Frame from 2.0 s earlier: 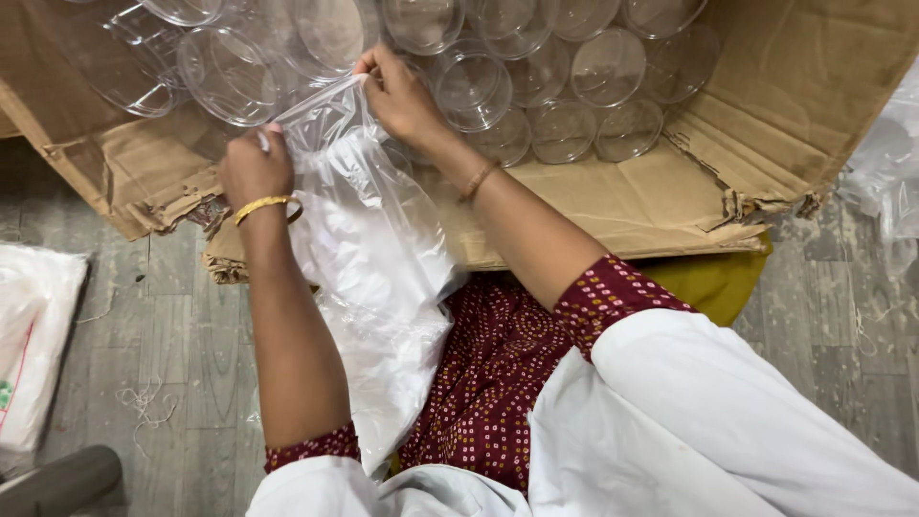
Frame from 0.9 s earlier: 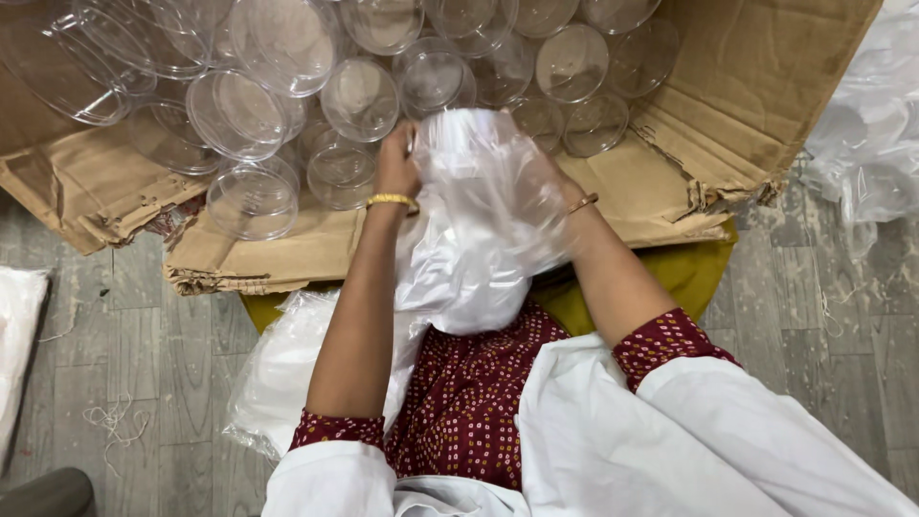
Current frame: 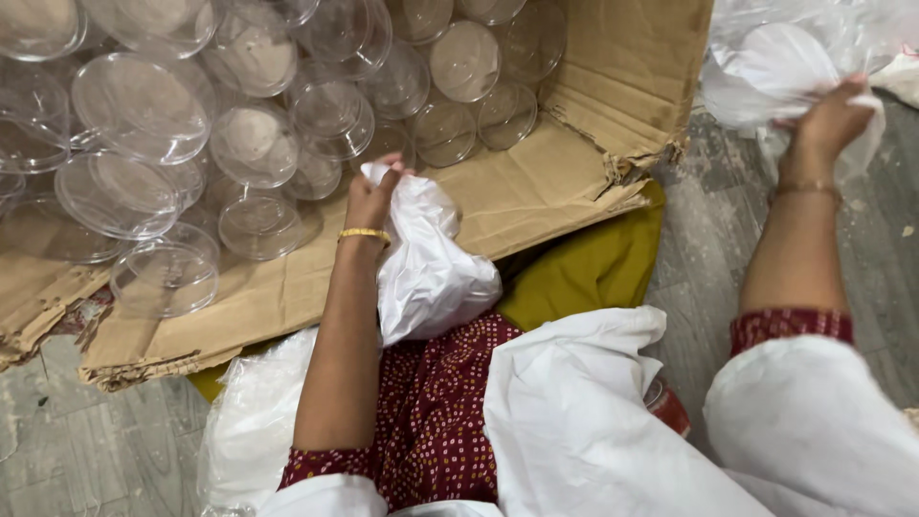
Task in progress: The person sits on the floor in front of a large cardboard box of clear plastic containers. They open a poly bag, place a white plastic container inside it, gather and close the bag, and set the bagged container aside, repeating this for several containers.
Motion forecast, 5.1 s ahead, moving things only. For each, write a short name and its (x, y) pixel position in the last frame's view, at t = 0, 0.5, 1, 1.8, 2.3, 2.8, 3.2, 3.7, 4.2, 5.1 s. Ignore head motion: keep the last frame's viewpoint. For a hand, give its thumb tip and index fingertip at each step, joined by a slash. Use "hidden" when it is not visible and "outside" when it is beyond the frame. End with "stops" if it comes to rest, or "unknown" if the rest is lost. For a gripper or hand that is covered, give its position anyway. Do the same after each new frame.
bunch of white poly bags: (431, 270) (429, 267) (432, 271) (415, 274) (411, 251) (462, 272) (481, 277) (482, 273) (319, 289) (354, 303)
clear poly bag: hidden hidden hidden (404, 188) (400, 178) (447, 201) (421, 272) (794, 132) hidden hidden
round clear plastic container: hidden hidden hidden hidden hidden (402, 164) (425, 301) (797, 133) hidden hidden
left hand: (400, 161)/(402, 152) (394, 156)/(402, 154) (387, 156)/(389, 144) (322, 140)/(331, 154) (328, 127)/(320, 123) (400, 181)/(395, 176) (394, 129)/(401, 133) (419, 174)/(427, 175) (231, 214)/(262, 169) (277, 183)/(294, 158)
right hand: (872, 58)/(847, 61) outside (422, 158)/(422, 150) (446, 106)/(444, 116) (407, 93)/(409, 93) (434, 167)/(433, 186) (388, 207)/(383, 237) outside/(875, 49) unknown

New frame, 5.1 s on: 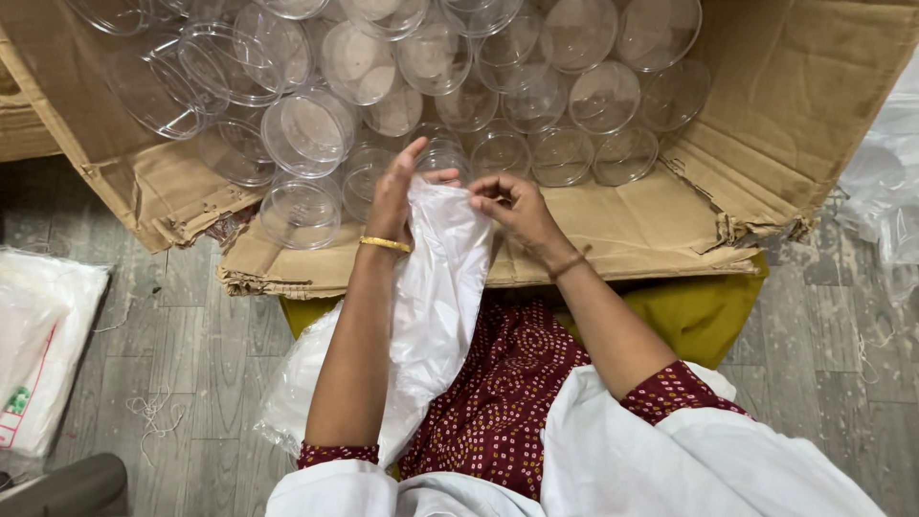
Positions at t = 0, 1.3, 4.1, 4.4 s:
bunch of white poly bags: (438, 287) (428, 309) (324, 287) (329, 294)
left hand: (411, 162)/(427, 145) (413, 182)/(420, 202) (276, 171)/(224, 144) (313, 157)/(296, 160)
right hand: (476, 203)/(474, 188) (493, 192)/(486, 205) unknown

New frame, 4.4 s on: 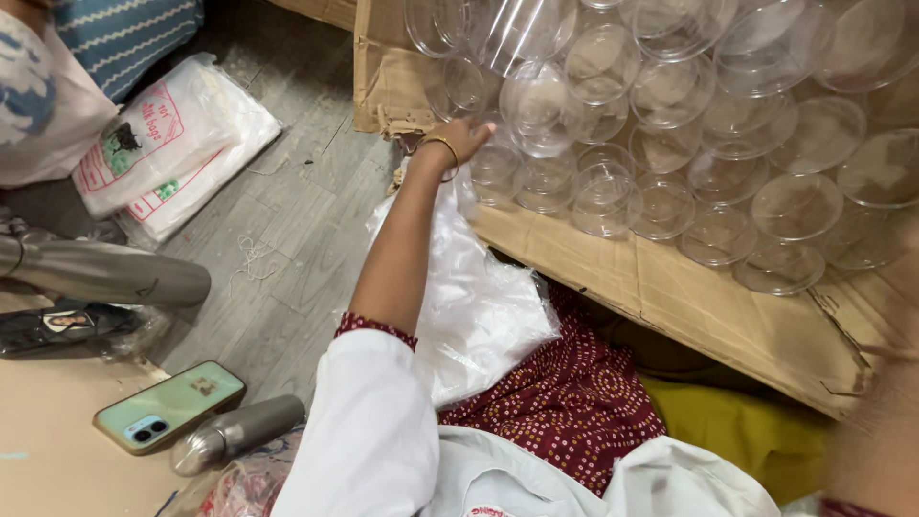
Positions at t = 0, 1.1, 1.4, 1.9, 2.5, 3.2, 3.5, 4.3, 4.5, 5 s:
bunch of white poly bags: (438, 244) (524, 274) (540, 277) (551, 281) (530, 306) (522, 313) (499, 317) (509, 299) (504, 294) (531, 311)
clear poly bag: hidden hidden hidden hidden (594, 263) (598, 261) (602, 282) (811, 362) outside outside
round clear plastic container: hidden (617, 227) hidden hidden hidden (613, 227) (614, 248) (777, 355) outside outside
left hand: (499, 124)/(476, 120) (581, 163)/(598, 168) (573, 142)/(593, 161) (581, 159)/(600, 184) (598, 208)/(596, 222) (586, 205)/(581, 196) (597, 230)/(591, 231) (654, 280)/(657, 280) (635, 284)/(640, 288) (593, 272)/(595, 277)

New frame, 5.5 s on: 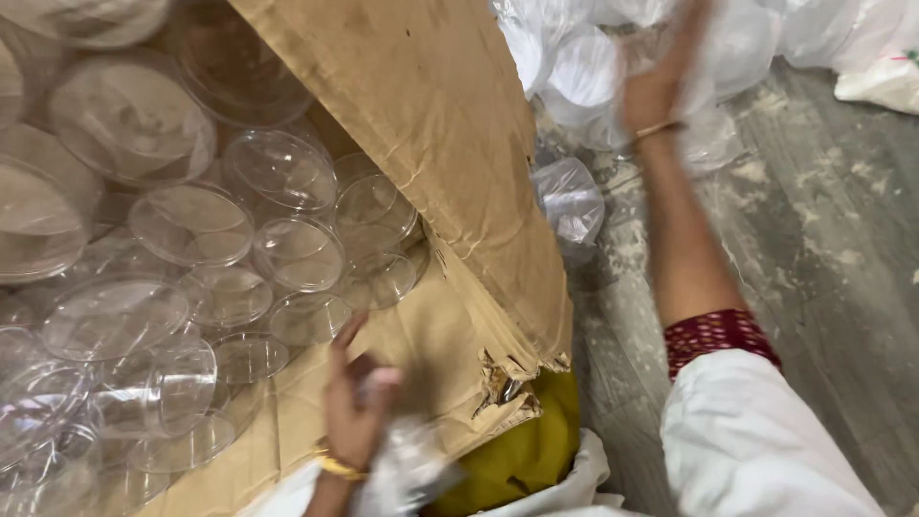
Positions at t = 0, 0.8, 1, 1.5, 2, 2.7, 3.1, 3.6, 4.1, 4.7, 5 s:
bunch of white poly bags: (402, 467) (381, 433) (380, 434) (399, 442) outside (282, 476) (317, 462) (308, 455) (341, 450) (336, 489) (327, 488)
clear poly bag: hidden hidden hidden hidden hidden hidden hidden hidden (317, 364) (337, 391) (372, 380)
round clear plastic container: hidden hidden hidden hidden hidden (225, 289) (254, 344) stops
left hand: (391, 365)/(368, 323) (536, 333)/(456, 276) (539, 326)/(438, 250) (544, 310)/(439, 228) (364, 471)/(379, 364) (176, 370)/(228, 347) (216, 382)/(260, 360) (253, 382)/(264, 348) (259, 362)/(263, 352) (262, 357)/(284, 354) (283, 339)/(287, 340)

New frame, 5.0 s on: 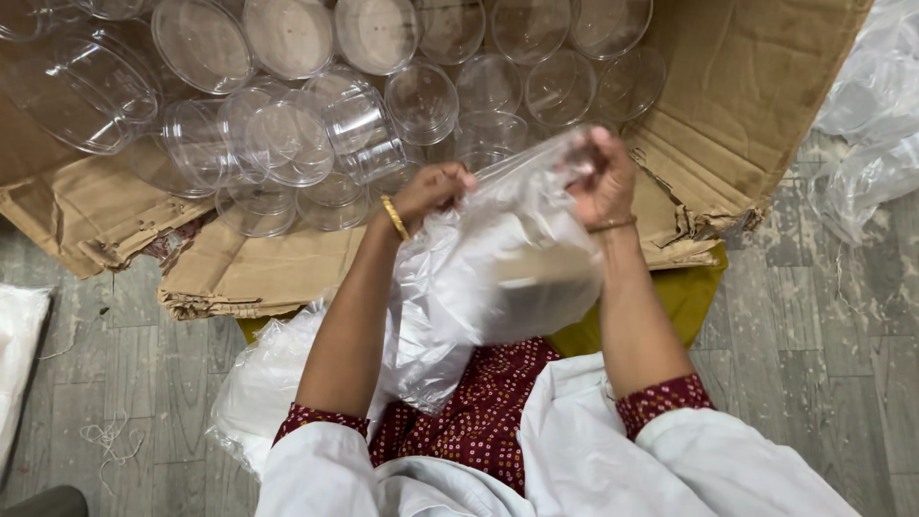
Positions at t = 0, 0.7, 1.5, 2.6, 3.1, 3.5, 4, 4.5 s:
bunch of white poly bags: (431, 316) (445, 314) (448, 359) (471, 290) (480, 298) (475, 298) (459, 317) (439, 294)
clear poly bag: (524, 237) (508, 208) (473, 261) hidden hidden hidden hidden hidden
round clear plastic container: (491, 142) (480, 164) (498, 269) hidden hidden hidden hidden hidden
left hand: (467, 176)/(463, 181) (440, 143)/(442, 153) (499, 161)/(499, 167) (436, 160)/(465, 166) (477, 189)/(478, 186) (471, 182)/(469, 182) (476, 188)/(479, 201) (445, 180)/(439, 161)
right hand: (594, 137)/(584, 145) (520, 147)/(512, 149) (526, 191)/(486, 179) unknown

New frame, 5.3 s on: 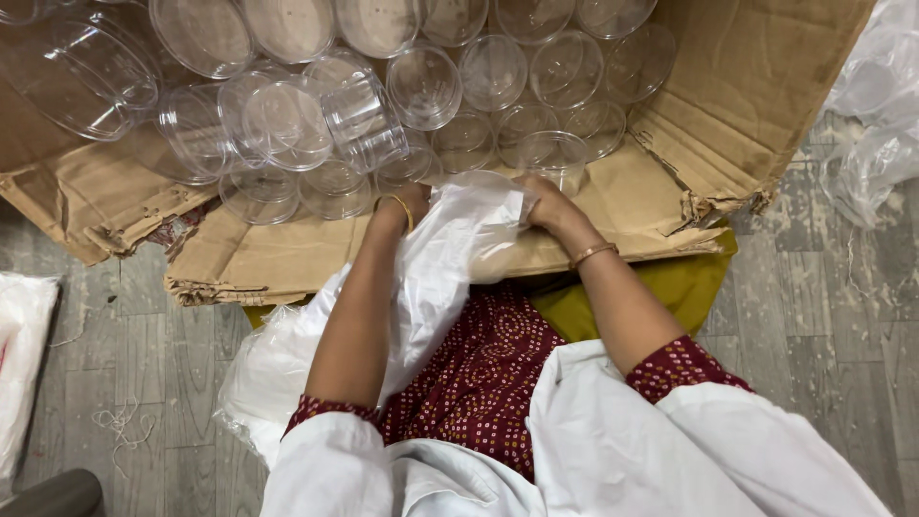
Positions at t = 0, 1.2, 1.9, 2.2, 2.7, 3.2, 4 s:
bunch of white poly bags: (428, 280) (490, 263) (496, 263) (484, 285) (485, 278) (477, 291) (499, 275)
clear poly bag: (481, 223) outside hidden hidden hidden hidden hidden
round clear plastic container: (474, 201) outside hidden hidden hidden hidden hidden
clear poly bag: hidden hidden hidden (523, 211) (550, 212) (530, 210) (781, 269)
round clear plastic container: (551, 161) (551, 161) (551, 161) (551, 161) (551, 161) (538, 183) (778, 277)
left hand: (439, 201)/(435, 194) (473, 157)/(494, 163) (501, 153)/(506, 162) (507, 163)/(506, 176) (517, 155)/(506, 150) (501, 163)/(496, 164) (540, 157)/(544, 154)
right hand: (504, 206)/(502, 201) outside (539, 176)/(537, 169) (553, 168)/(542, 164) (589, 137)/(592, 130) (557, 192)/(554, 190) (853, 202)/(834, 212)

